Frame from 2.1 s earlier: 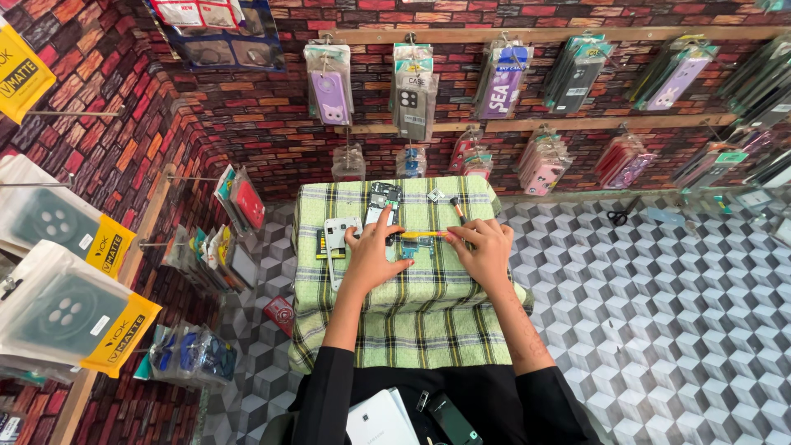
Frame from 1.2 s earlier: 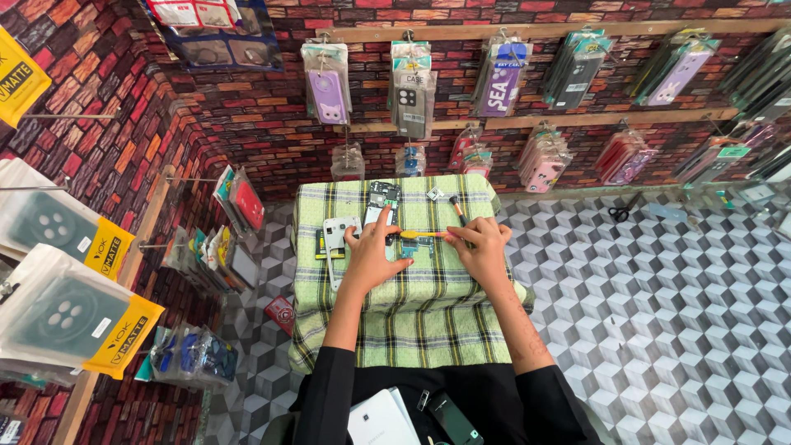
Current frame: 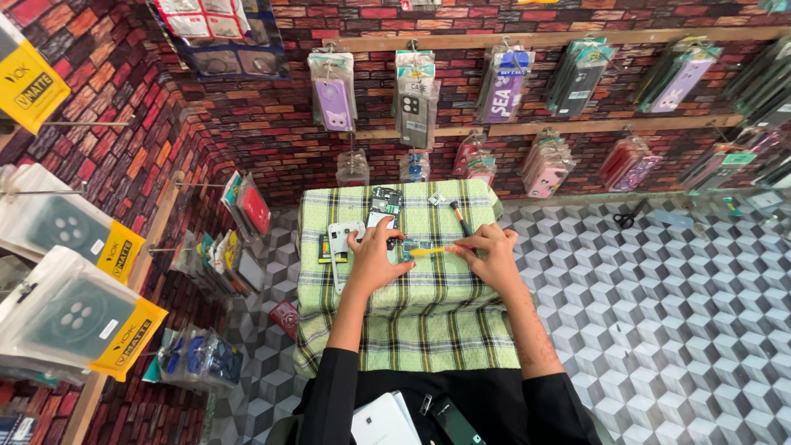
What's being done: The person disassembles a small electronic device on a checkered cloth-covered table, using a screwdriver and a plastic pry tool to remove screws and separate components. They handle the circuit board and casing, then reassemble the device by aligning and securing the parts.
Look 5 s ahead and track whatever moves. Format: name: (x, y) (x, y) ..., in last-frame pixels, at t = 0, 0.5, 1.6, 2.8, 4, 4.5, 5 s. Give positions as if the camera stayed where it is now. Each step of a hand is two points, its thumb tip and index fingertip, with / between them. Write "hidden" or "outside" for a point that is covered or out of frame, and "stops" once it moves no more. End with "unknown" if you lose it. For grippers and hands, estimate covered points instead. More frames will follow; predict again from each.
yellow and pink stick tool: (452, 248) (454, 247) (449, 249) (465, 215) (474, 228) stops
small silver metal plate: (436, 199) (436, 199) (436, 199) (436, 199) hidden hidden (413, 246)
right hand: (454, 252)/(458, 245) (459, 250)/(461, 242) (453, 253)/(454, 246) (452, 212)/(449, 202) (427, 232)/(418, 225) (418, 242)/(408, 223) (419, 260)/(417, 232)

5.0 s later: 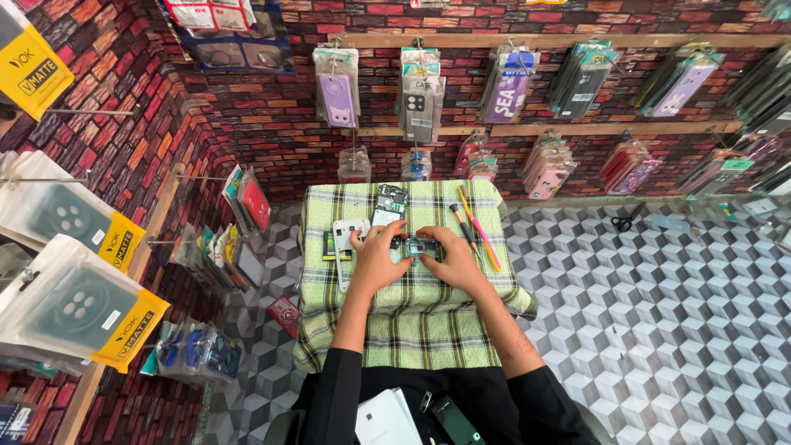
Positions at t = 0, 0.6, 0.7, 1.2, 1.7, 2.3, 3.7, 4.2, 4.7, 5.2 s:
right hand: (423, 259)/(421, 232) (421, 255)/(423, 239) (422, 255)/(426, 233) (421, 253)/(425, 238) (424, 245)/(425, 241) (423, 246)/(427, 239) (421, 249)/(424, 235) (424, 247)/(423, 234) stops

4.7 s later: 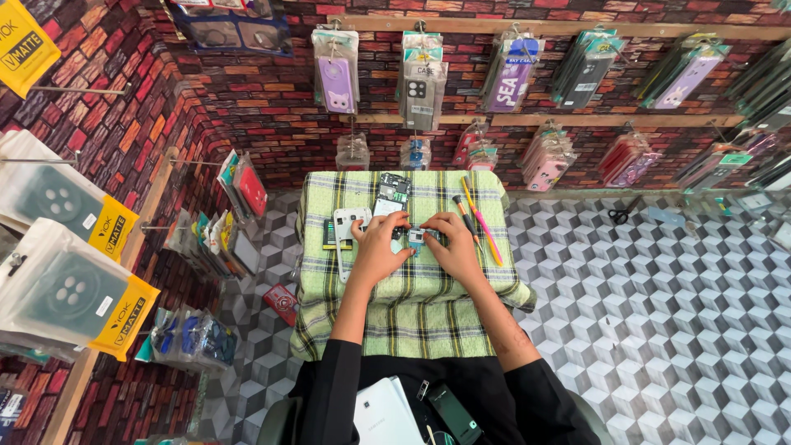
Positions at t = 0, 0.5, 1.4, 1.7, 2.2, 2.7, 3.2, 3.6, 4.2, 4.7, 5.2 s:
left hand: (415, 252)/(406, 215) (416, 253)/(407, 215) (416, 253)/(407, 216) (415, 253)/(407, 215) (416, 253)/(407, 215) (416, 253)/(407, 215) (415, 253)/(407, 217) (415, 252)/(406, 217) (415, 253)/(407, 217) (416, 253)/(407, 217) (416, 242)/(410, 233)

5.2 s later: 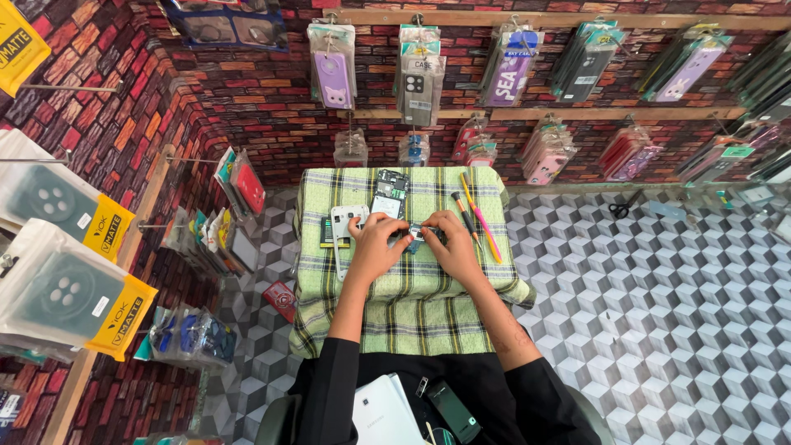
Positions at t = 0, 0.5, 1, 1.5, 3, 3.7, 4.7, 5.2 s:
left hand: (414, 239)/(408, 229) (409, 238)/(404, 237) (417, 255)/(408, 244) (416, 249)/(408, 249) (408, 239)/(411, 227) (416, 239)/(409, 225) (408, 235)/(404, 233) (408, 235)/(405, 234)

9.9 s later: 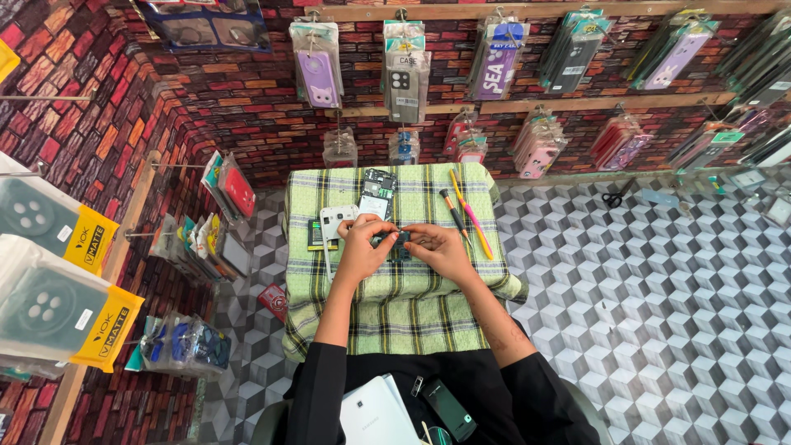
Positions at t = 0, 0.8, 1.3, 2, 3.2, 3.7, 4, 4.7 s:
blue-green phone circuit board: (398, 240) (398, 242) (397, 242) (400, 241) (398, 244) (401, 245) (401, 244) (412, 222)
left hand: (397, 236)/(394, 232) (399, 242)/(396, 236) (396, 239)/(393, 234) (405, 253)/(400, 232) (395, 236)/(391, 232) (397, 238)/(394, 234) (397, 238)/(394, 234) (382, 222)/(383, 212)
right hand: (408, 247)/(404, 229) (409, 248)/(407, 234) (408, 246)/(403, 229) (415, 235)/(411, 231) (410, 249)/(404, 230) (410, 248)/(406, 232) (407, 248)/(405, 231) (423, 226)/(426, 213)

